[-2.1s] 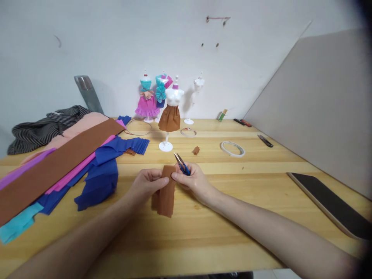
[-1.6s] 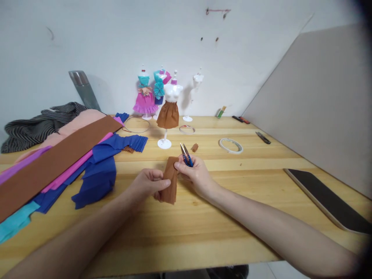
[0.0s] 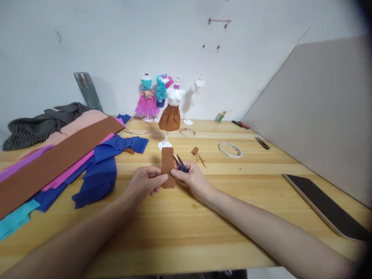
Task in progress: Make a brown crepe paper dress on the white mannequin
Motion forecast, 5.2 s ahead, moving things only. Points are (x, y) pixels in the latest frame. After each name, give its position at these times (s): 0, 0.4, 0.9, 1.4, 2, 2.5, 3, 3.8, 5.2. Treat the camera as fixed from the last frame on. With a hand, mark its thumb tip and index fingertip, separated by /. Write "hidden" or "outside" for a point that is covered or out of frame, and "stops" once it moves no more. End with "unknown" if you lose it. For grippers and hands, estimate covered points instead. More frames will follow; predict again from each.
brown crepe paper piece: (168, 167) (169, 168) (168, 171) (164, 169) (170, 176) (167, 164) (159, 167) (162, 173) (161, 167)
blue thread snips: (181, 164) (181, 163) (181, 166) (184, 163) (185, 164) (189, 158) (189, 156) (191, 156) (184, 159)
left hand: (170, 176)/(165, 181) (168, 174)/(162, 183) (173, 176)/(172, 176) (166, 169)/(167, 175) (158, 172)/(170, 162) (157, 161)/(158, 163) (157, 163)/(157, 164) (147, 161)/(158, 153) (156, 156)/(158, 149)
right hand: (169, 170)/(178, 175) (172, 167)/(180, 176) (169, 170)/(175, 176) (173, 165)/(179, 173) (174, 167)/(178, 174) (181, 158)/(185, 168) (178, 157)/(176, 159) (179, 161)/(181, 163) (175, 168)/(178, 169)

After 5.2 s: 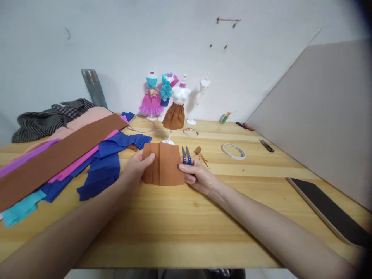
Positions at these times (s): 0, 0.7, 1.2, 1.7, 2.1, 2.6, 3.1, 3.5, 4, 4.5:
brown crepe paper piece: (164, 164) (165, 159) (167, 156) (142, 144) (147, 133) (179, 118) (181, 123) (180, 124) (182, 121) (181, 108)
blue thread snips: (187, 157) (193, 153) (191, 151) (178, 174) stops
left hand: (159, 153)/(162, 147) (155, 151)/(150, 141) (148, 153)/(153, 148) (138, 145)/(135, 136) (148, 129)/(143, 125) (170, 113)/(159, 121) (173, 114)/(165, 123) (172, 117)/(167, 123) (169, 115)/(164, 122) (168, 103)/(163, 106)
right hand: (179, 166)/(181, 167) (183, 158)/(183, 152) (184, 154)/(181, 151) (176, 179)/(174, 173) (167, 165)/(177, 129) (193, 115)/(185, 118) (202, 109)/(183, 118) (192, 123)/(188, 124) (199, 117)/(192, 120) (200, 103)/(197, 104)

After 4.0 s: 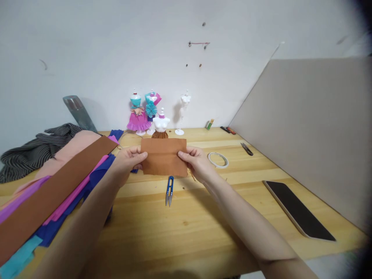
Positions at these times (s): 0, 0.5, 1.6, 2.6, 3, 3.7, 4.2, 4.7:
brown crepe paper piece: (164, 157) (161, 146) (167, 146) (160, 144) (162, 137) (160, 129) (162, 129) (160, 132)
left hand: (151, 154)/(148, 157) (149, 143)/(146, 144) (147, 137)/(150, 135) (147, 132)/(145, 136) (149, 132)/(147, 128) (148, 123)/(147, 123) (151, 128)/(149, 122) (148, 127)/(146, 127)
right hand: (177, 154)/(173, 152) (176, 142)/(175, 139) (184, 136)/(181, 133) (175, 136)/(177, 139) (177, 124)/(178, 128) (175, 121)/(176, 125) (175, 122)/(175, 124) (179, 121)/(177, 125)

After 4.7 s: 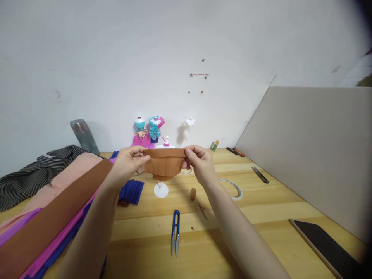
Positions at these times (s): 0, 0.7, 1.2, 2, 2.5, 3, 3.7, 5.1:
brown crepe paper piece: (165, 161) (166, 157) (167, 164) (170, 161) (184, 217) (166, 167) stops
left hand: (151, 157)/(150, 156) (151, 157)/(148, 154) (155, 161)/(156, 156) (140, 157)/(153, 151) (156, 205)/(172, 196) (152, 162)/(156, 151) (152, 160)/(156, 152) (146, 157)/(150, 154)
right hand: (185, 150)/(183, 154) (186, 155)/(187, 152) (186, 158)/(186, 159) (192, 156)/(190, 154) (213, 189)/(205, 195) (186, 157)/(182, 152) (187, 159)/(182, 153) (184, 155)/(183, 151)

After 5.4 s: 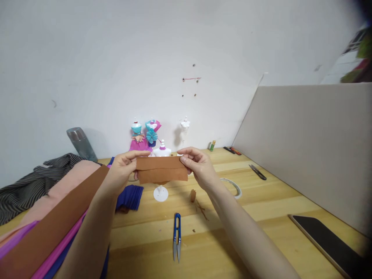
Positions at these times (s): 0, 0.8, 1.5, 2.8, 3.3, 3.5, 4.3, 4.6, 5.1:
brown crepe paper piece: (162, 169) (161, 171) (160, 167) (169, 201) (167, 193) (165, 182) (170, 171) (166, 171) (163, 168)
left hand: (144, 162)/(149, 153) (146, 165)/(150, 156) (142, 155)/(149, 155) (168, 197)/(167, 194) (168, 180)/(162, 190) (162, 172)/(164, 176) (165, 166)/(167, 165) (157, 158)/(162, 166) (152, 157)/(161, 158)
right hand: (180, 158)/(179, 154) (178, 158)/(177, 161) (180, 156)/(178, 157) (169, 182)/(169, 186) (176, 164)/(171, 172) (179, 167)/(178, 178) (177, 171)/(176, 170) (179, 169)/(176, 165) (177, 170)/(173, 158)

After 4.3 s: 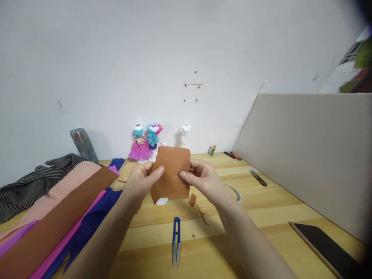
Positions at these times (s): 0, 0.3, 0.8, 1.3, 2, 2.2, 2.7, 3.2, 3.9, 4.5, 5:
brown crepe paper piece: (171, 174) (168, 174) (164, 170) (170, 174) (175, 194) (172, 179) (175, 183) (173, 185) (171, 181) (166, 174) (165, 177)
left hand: (167, 168)/(169, 168) (159, 161)/(163, 168) (155, 159)/(163, 161) (155, 161)/(161, 170) (176, 185)/(177, 189) (171, 174)/(173, 175) (172, 172)/(164, 171) (169, 170)/(166, 175) (171, 174)/(165, 177) (166, 170)/(161, 171) (166, 171)/(166, 169)
right hand: (179, 174)/(177, 172) (180, 171)/(177, 168) (179, 173)/(175, 161) (183, 167)/(180, 163) (183, 172)/(180, 168) (185, 173)/(179, 156) (175, 172)/(179, 174) (175, 173)/(178, 177) (172, 177)/(170, 176) (170, 185)/(168, 187) (169, 181)/(168, 188)

